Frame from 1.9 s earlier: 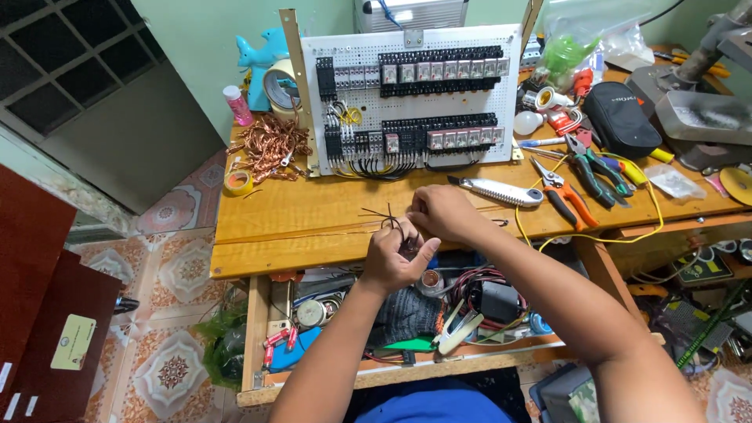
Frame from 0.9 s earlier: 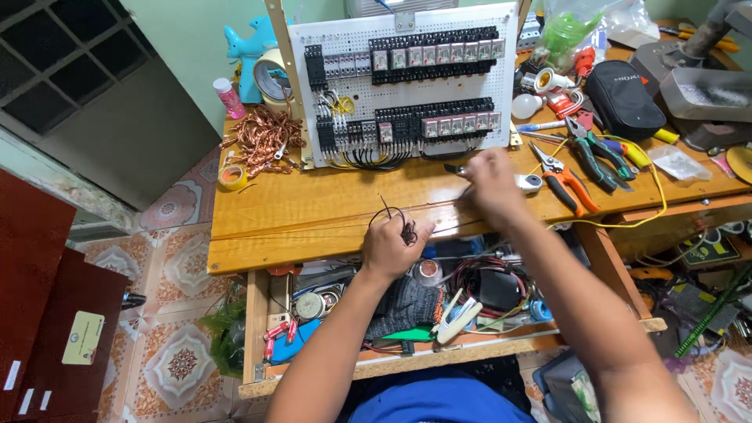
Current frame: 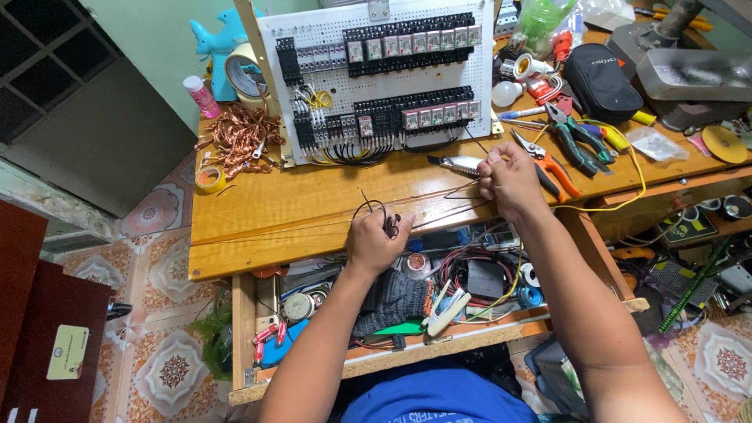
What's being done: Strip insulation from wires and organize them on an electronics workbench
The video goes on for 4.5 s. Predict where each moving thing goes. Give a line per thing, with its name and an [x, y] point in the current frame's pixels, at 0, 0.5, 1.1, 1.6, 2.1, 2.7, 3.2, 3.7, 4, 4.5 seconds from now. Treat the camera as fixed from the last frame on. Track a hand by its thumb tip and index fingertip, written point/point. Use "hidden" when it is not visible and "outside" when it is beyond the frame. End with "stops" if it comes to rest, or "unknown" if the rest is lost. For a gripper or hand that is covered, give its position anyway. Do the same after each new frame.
thin black-insulated copper wire: [390, 223] [389, 225] [387, 222] [387, 223] [384, 216] [388, 228] [383, 225] [379, 223] [355, 204] [412, 199]
left hand: [412, 220]/[389, 234] [412, 220]/[388, 236] [408, 214]/[385, 235] [403, 212]/[385, 235] [396, 211]/[385, 230] [403, 218]/[391, 229] [395, 231]/[384, 243] [389, 213]/[378, 228] [368, 186]/[377, 198] [417, 205]/[412, 201]
right hand: [489, 152]/[490, 151] [453, 183]/[442, 180] [443, 185]/[444, 208] [460, 180]/[464, 204] [656, 150]/[659, 181] [411, 176]/[410, 178] [179, 201]/[190, 197] [248, 205]/[241, 192] [454, 174]/[447, 163] [490, 165]/[487, 152]

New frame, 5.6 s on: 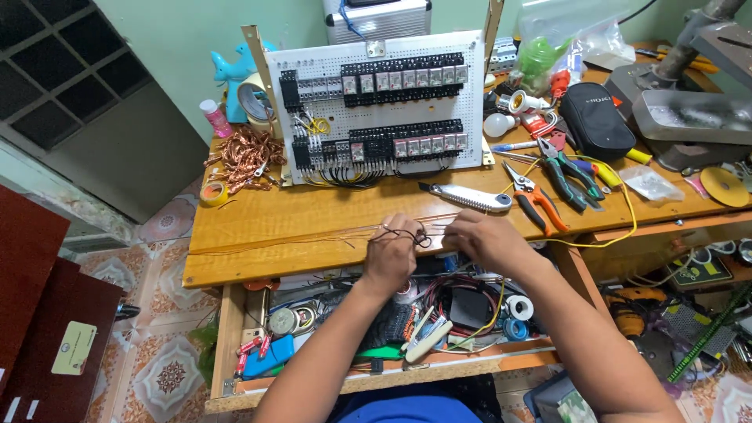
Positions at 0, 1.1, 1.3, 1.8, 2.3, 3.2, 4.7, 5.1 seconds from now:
thin black-insulated copper wire: [417, 236] [392, 251] [323, 291] [333, 253] [339, 229] [329, 231] [321, 246] [323, 250]
left hand: [412, 238]/[416, 237] [201, 362]/[223, 368] [78, 407]/[108, 389] [164, 284]/[143, 260] [201, 257]/[204, 251] [183, 265]/[187, 268] [172, 286]/[176, 288] [159, 238]/[162, 240]
right hand: [454, 239]/[449, 232] [530, 159]/[526, 160] [513, 186]/[510, 170] unknown

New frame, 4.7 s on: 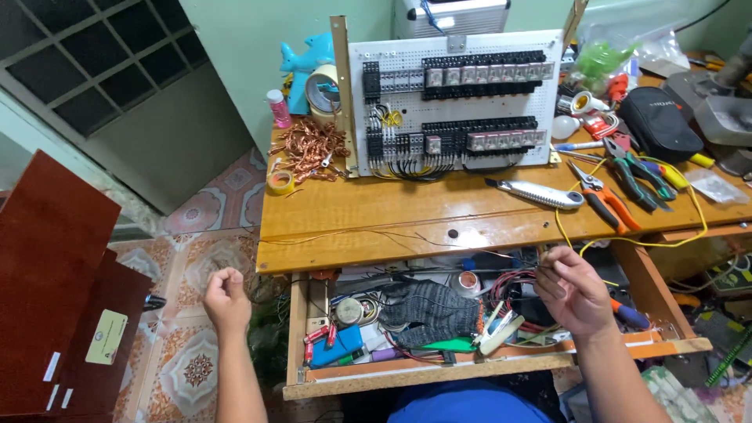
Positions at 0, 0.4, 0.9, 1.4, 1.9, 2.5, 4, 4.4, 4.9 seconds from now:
thin black-insulated copper wire: [394, 235] [398, 239] [396, 276] [372, 270] [324, 221] [276, 221] [287, 235] stops
left hand: [235, 272]/[238, 274] [224, 224]/[227, 226] [218, 284]/[225, 284] [208, 275]/[211, 277] [235, 264]/[222, 240] [240, 249]/[240, 244] [254, 260]/[260, 257] [258, 231]/[258, 234] [270, 259]/[268, 254]
right hand: [557, 270]/[549, 257] [559, 272]/[552, 261] [559, 274]/[546, 268] [518, 257]/[505, 245] [360, 214]/[344, 208] [296, 210]/[283, 204] [310, 234]/[300, 227] stops

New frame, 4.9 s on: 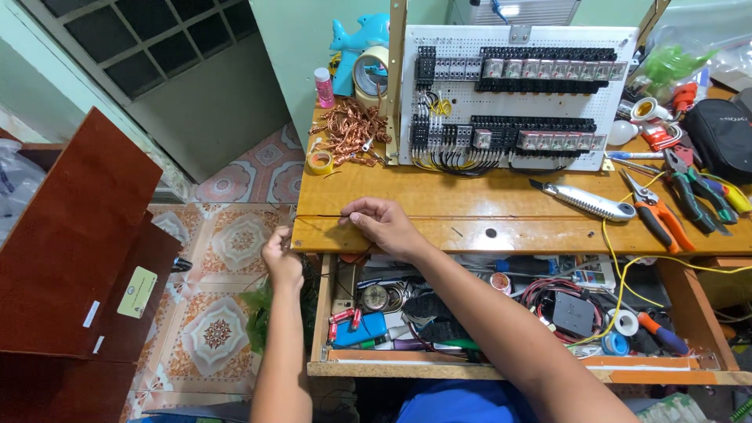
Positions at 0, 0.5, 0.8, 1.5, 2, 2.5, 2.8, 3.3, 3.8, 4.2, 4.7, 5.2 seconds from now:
thin black-insulated copper wire: [323, 216] [323, 216] [342, 223] [438, 225] [461, 224] [480, 225] [495, 226] [502, 224] [499, 225] [492, 226] [491, 225] [472, 225]
white utility knife: [587, 201] [587, 201] [587, 201] [587, 201] [587, 201] [587, 201] [587, 201] [587, 201] [587, 201] [587, 201] [574, 191] [473, 182]
left hand: [302, 236]/[301, 231] [292, 211]/[292, 214] [295, 213]/[295, 214] [293, 214]/[291, 213] [290, 218]/[287, 217] [287, 231]/[286, 220] [351, 230]/[348, 220] [511, 285]/[517, 286] [460, 272]/[465, 276] [464, 276]/[461, 279] [532, 311]/[516, 321] [498, 249]/[493, 279]
right hand: [352, 214]/[343, 208] [351, 215]/[344, 208] [376, 223]/[369, 219] [573, 235]/[572, 238] [619, 229]/[624, 230] [594, 279]/[601, 283] [557, 304]/[564, 311] [501, 319]/[502, 320] [543, 290]/[532, 270] [574, 189]/[575, 172] [566, 202]/[565, 179] [456, 191]/[438, 169]

